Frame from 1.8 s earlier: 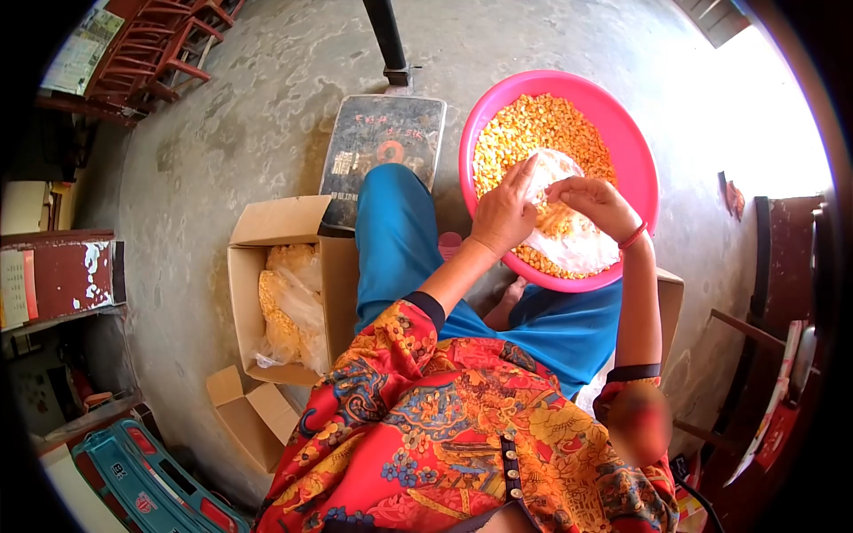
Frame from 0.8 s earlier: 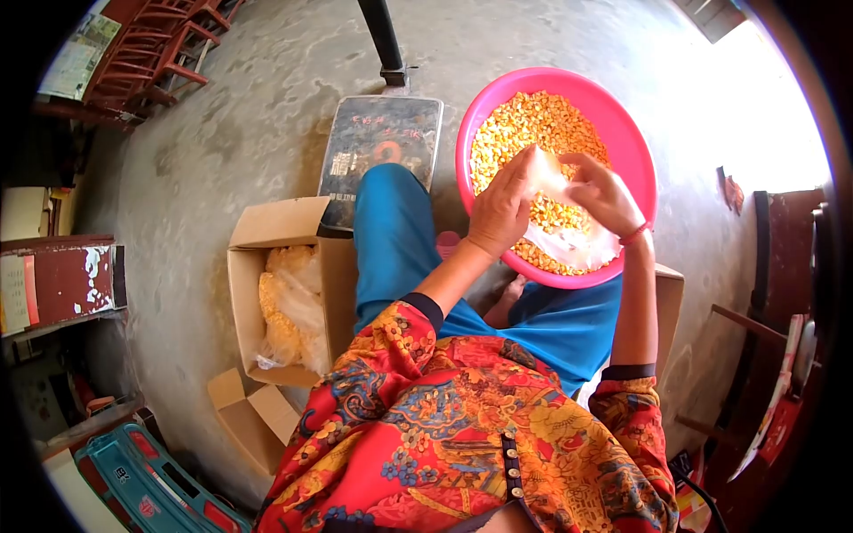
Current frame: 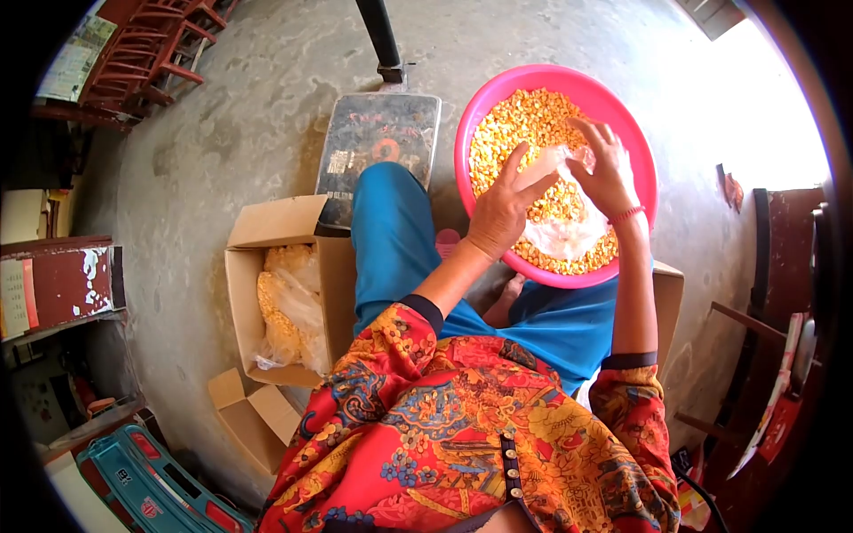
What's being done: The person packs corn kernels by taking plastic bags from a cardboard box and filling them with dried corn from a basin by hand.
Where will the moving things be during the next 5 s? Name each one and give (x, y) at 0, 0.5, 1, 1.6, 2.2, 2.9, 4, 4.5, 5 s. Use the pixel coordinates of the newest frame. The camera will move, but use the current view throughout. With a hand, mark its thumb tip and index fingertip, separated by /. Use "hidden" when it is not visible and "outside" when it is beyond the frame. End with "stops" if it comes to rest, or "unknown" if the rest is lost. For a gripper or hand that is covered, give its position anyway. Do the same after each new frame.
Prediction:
clear plastic bag: (561, 207) (554, 193) (564, 189) stops
left hand: (522, 197)/(556, 172) (530, 192)/(530, 162) (528, 193)/(524, 150) unknown
right hand: (576, 152)/(575, 122) (586, 191)/(580, 166) (615, 167)/(613, 157) (609, 166)/(605, 166) (583, 155)/(570, 160) (588, 189)/(592, 170) (583, 148)/(574, 159) (603, 177)/(602, 168) (594, 181)/(593, 176)

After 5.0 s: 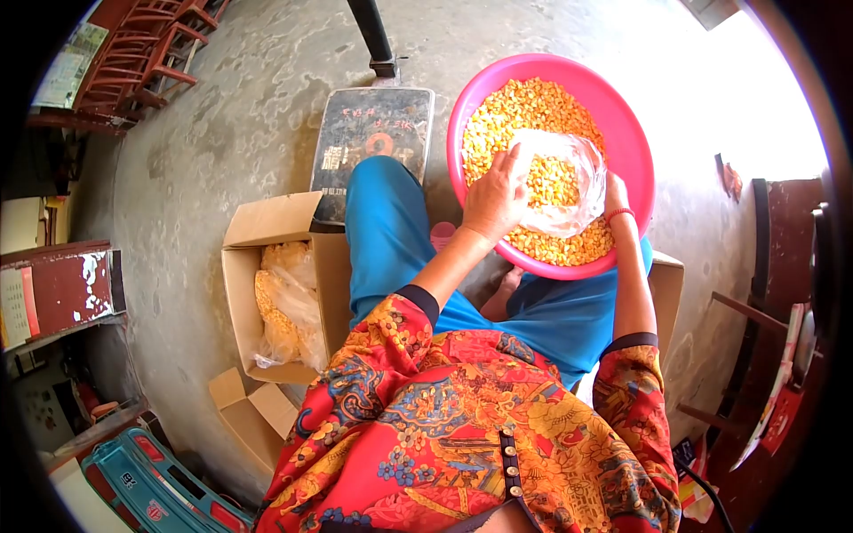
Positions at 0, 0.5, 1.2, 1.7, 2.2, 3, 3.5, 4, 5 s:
right hand: (590, 171)/(589, 166) (642, 135)/(634, 139) (611, 152)/(608, 146) (589, 172)/(584, 171) (634, 147)/(628, 147) (614, 144)/(610, 140) (593, 157)/(584, 158) (619, 155)/(612, 157) (605, 161)/(599, 154)

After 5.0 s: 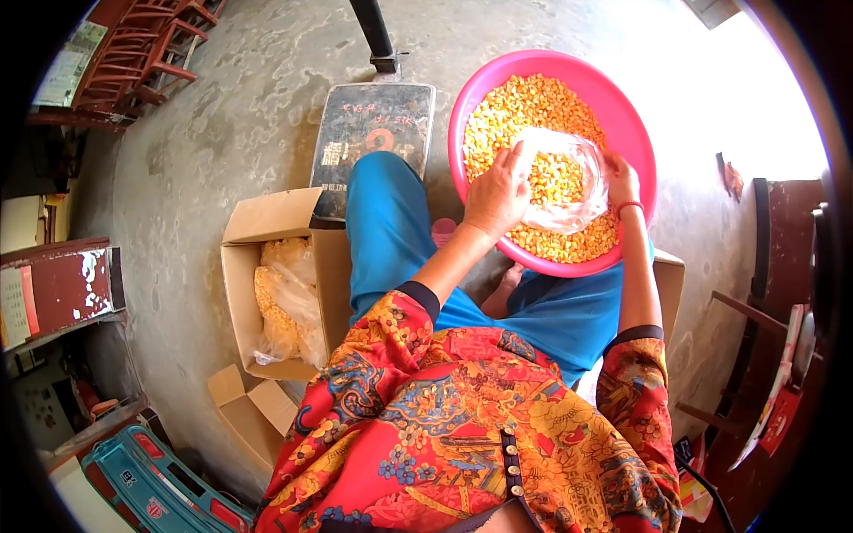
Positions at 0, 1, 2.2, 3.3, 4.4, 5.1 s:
clear plastic bag: (560, 180) (562, 179) (561, 182) (557, 182) (597, 132) (553, 148)
left hand: (523, 181)/(520, 144) (523, 184)/(520, 145) (523, 184)/(519, 145) (524, 182)/(521, 145) (544, 119)/(550, 75) (512, 150)/(507, 107)
right hand: (607, 158)/(601, 151) (634, 145)/(626, 147) (594, 161)/(585, 163) (577, 162)/(574, 153) (706, 138)/(695, 121) (571, 167)/(568, 154)

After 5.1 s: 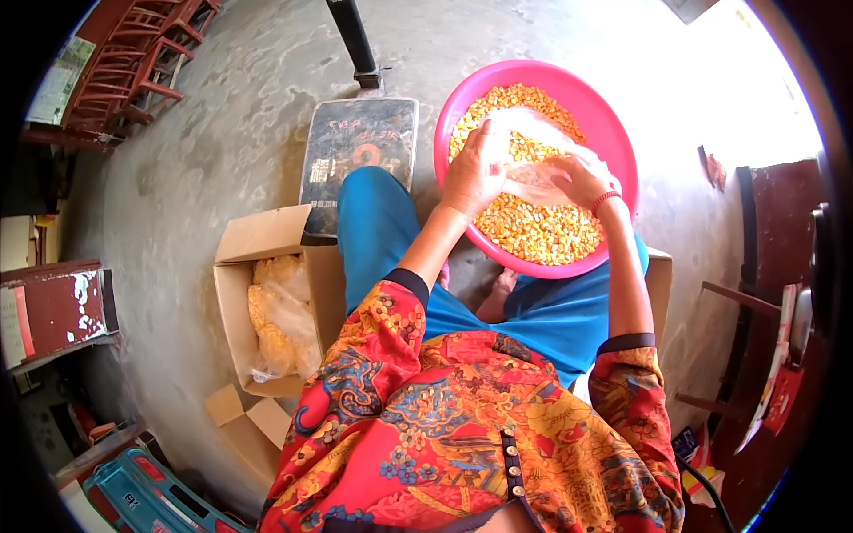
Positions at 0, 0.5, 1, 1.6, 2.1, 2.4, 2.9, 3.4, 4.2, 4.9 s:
clear plastic bag: (536, 155) (552, 150) (552, 146) (554, 147) (547, 147) (547, 148) (555, 144) (555, 149) (548, 151) (547, 148)
left hand: (496, 159)/(489, 118) (511, 168)/(509, 121) (506, 168)/(505, 119) (513, 169)/(508, 121) (508, 173)/(509, 123) (509, 169)/(511, 120) (512, 169)/(507, 120) (511, 168)/(507, 121) (509, 168)/(510, 121) (508, 168)/(526, 141)
right hand: (553, 171)/(550, 160) (576, 129)/(581, 121) (507, 208)/(497, 197) (524, 200)/(523, 208) (574, 109)/(563, 115) (557, 133)/(546, 131) (505, 217)/(495, 202) (508, 222)/(509, 219) (564, 136)/(557, 130) (565, 135)/(559, 119)

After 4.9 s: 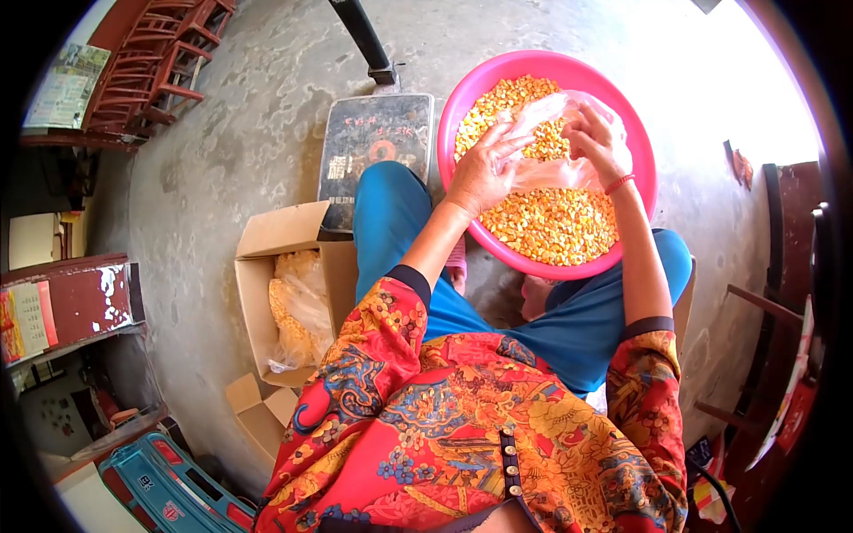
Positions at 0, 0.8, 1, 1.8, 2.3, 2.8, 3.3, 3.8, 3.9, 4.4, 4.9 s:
clear plastic bag: (554, 143) (553, 141) (557, 148) (552, 152) (544, 136) (545, 144) (554, 144) (563, 141) (560, 147) (561, 158) (598, 155)
left hand: (513, 164)/(530, 136) (507, 157)/(509, 115) (512, 155)/(515, 105) (520, 141)/(517, 138) (491, 105)/(508, 106) (504, 139)/(512, 139) (498, 133)/(512, 146) (508, 144)/(514, 150) (508, 146)/(512, 149) (514, 165)/(513, 157) (489, 155)/(488, 147)
right hand: (574, 128)/(568, 111) (586, 153)/(579, 153) (594, 177)/(588, 182) (570, 171)/(566, 125) (573, 157)/(577, 112) (574, 148)/(578, 127) (534, 193)/(523, 191) (541, 184)/(530, 177) (576, 152)/(567, 142) (607, 178)/(604, 154) (673, 151)/(665, 146)

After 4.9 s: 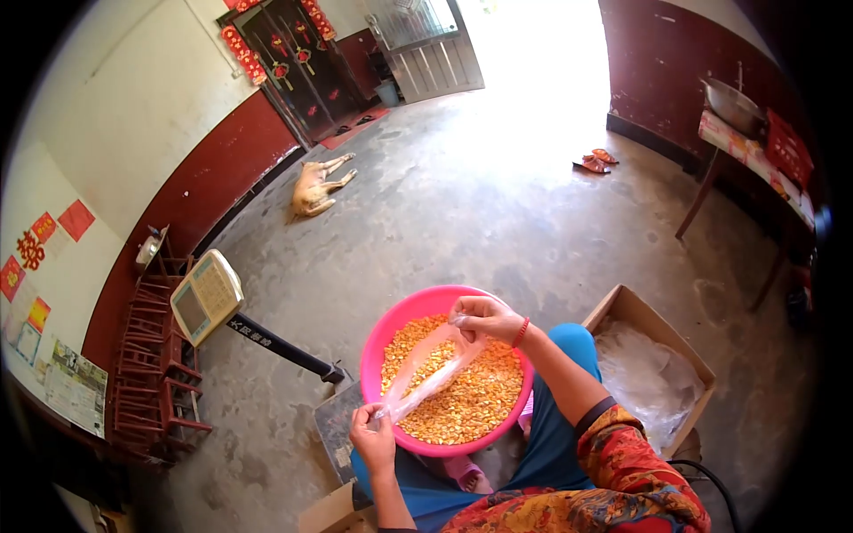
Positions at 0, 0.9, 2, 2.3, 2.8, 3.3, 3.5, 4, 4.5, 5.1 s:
clear plastic bag: (429, 368) (431, 362) (426, 382) (375, 379) (291, 429) (329, 443) (332, 442) (334, 435) stops
left hand: (384, 413)/(380, 410) (413, 409)/(383, 384) (377, 382)/(359, 363) (278, 368)/(268, 340) (200, 401)/(192, 380) (283, 437)/(279, 434) (296, 447)/(291, 444) (307, 430)/(291, 422) (376, 387)/(370, 384) (377, 393)/(370, 386)
right hand: (458, 320)/(454, 323) (422, 404)/(389, 390) (439, 353)/(422, 334) (470, 307)/(463, 305) (465, 324)/(462, 322) (462, 334)/(460, 335) (463, 336)/(460, 337) (470, 320)/(462, 315) (489, 303)/(483, 289) (490, 306)/(485, 291)

